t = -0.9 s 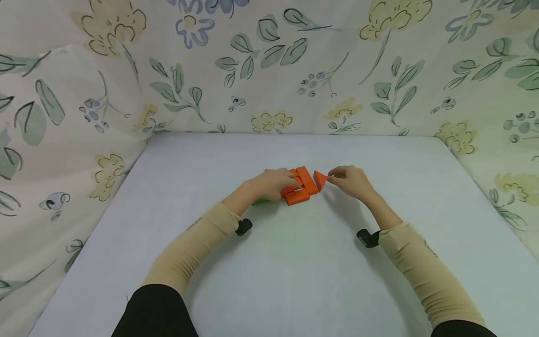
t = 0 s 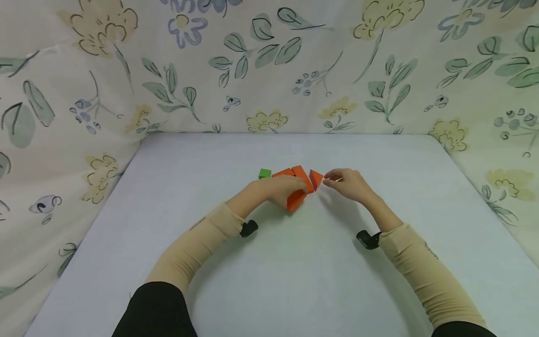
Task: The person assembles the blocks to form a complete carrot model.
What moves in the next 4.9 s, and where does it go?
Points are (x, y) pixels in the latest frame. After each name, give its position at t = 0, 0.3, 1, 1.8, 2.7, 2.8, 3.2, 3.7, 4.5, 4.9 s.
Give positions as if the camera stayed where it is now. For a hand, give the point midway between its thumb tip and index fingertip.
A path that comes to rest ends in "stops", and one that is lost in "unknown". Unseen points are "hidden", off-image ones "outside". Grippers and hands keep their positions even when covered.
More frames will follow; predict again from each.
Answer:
orange rectangular block: (296, 200) (291, 203) (276, 223) (275, 222) stops
orange rectangular block: (280, 189) (280, 189) (280, 189) (277, 188) (288, 195) (290, 198) (292, 212) (289, 220) stops
left hand: (299, 200) (294, 205) (278, 224) (274, 216) stops
right hand: (325, 181) (322, 183) (296, 194) (278, 189) (286, 197) (289, 200) (292, 214) (288, 221) (289, 221) (287, 216)

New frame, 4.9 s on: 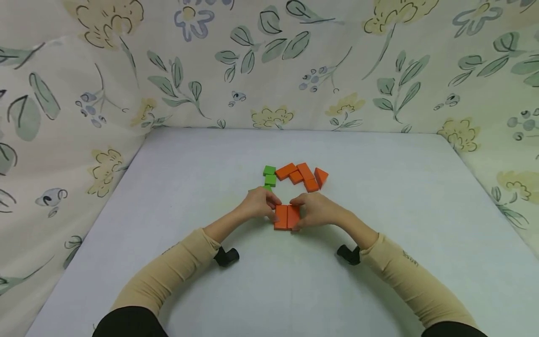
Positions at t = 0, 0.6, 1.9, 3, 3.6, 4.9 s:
orange rectangular block: (286, 171) (286, 171) (290, 168) (308, 212) (305, 218) (303, 218)
right hand: (292, 215) (298, 170) (291, 169) (309, 214) (305, 220) (304, 217)

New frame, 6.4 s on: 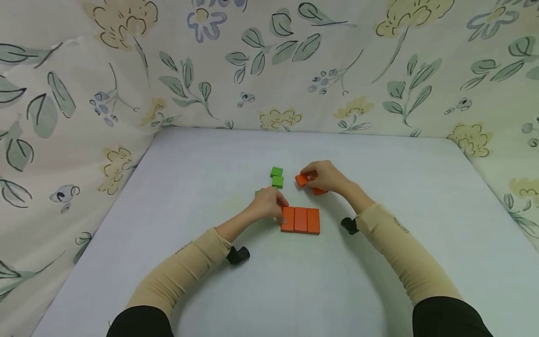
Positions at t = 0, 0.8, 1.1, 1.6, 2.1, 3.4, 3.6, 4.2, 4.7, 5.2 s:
small orange square block: (302, 180) (305, 217) (301, 234) (297, 243) (297, 243) (294, 238) stops
small orange square block: (319, 191) (319, 191) (319, 191) (319, 191) (319, 191) (319, 191) (318, 188) (319, 196) (320, 196) (321, 202)
right hand: (303, 180) (307, 220) (303, 237) (299, 248) (301, 246) (321, 193) (322, 188) (321, 196) (323, 197) (323, 206)

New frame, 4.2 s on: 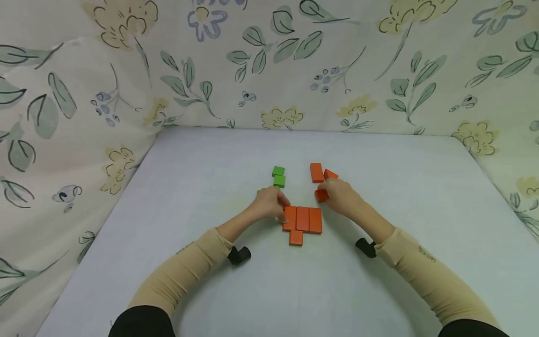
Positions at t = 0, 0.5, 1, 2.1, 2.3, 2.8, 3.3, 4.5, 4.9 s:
small orange square block: (321, 196) (322, 195) (323, 201) (310, 245) (310, 245) (309, 242) (308, 239) stops
right hand: (323, 195) (325, 196) (325, 206) (311, 247) (311, 248) (311, 247) (310, 243) (320, 194) (323, 180)

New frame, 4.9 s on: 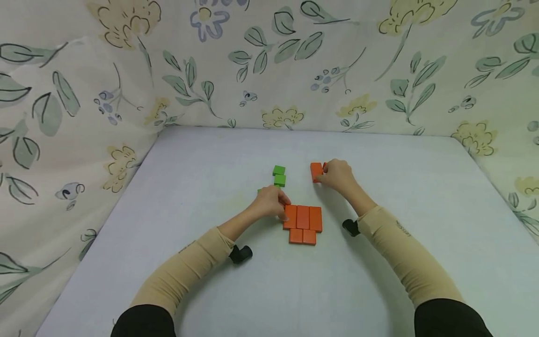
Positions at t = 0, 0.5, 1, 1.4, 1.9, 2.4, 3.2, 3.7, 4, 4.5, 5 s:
orange rectangular block: (317, 171) (309, 174) (310, 187) (309, 207) (306, 239) (302, 253) stops
right hand: (323, 179) (316, 179) (316, 191) (315, 212) (314, 245) (309, 257) (308, 254) (308, 254) (303, 229) (285, 192) (279, 189)

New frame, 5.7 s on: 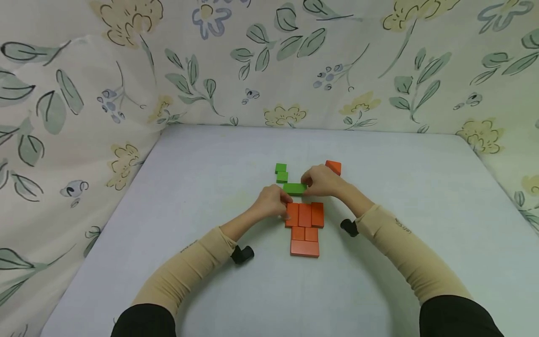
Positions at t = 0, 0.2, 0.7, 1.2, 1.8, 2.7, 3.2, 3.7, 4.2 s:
green rectangular block: (294, 188) (301, 190) (308, 195) (305, 197) stops
right hand: (302, 191) (309, 191) (317, 196) (312, 196) (312, 198) (313, 198) (311, 196) (289, 175) (284, 178)

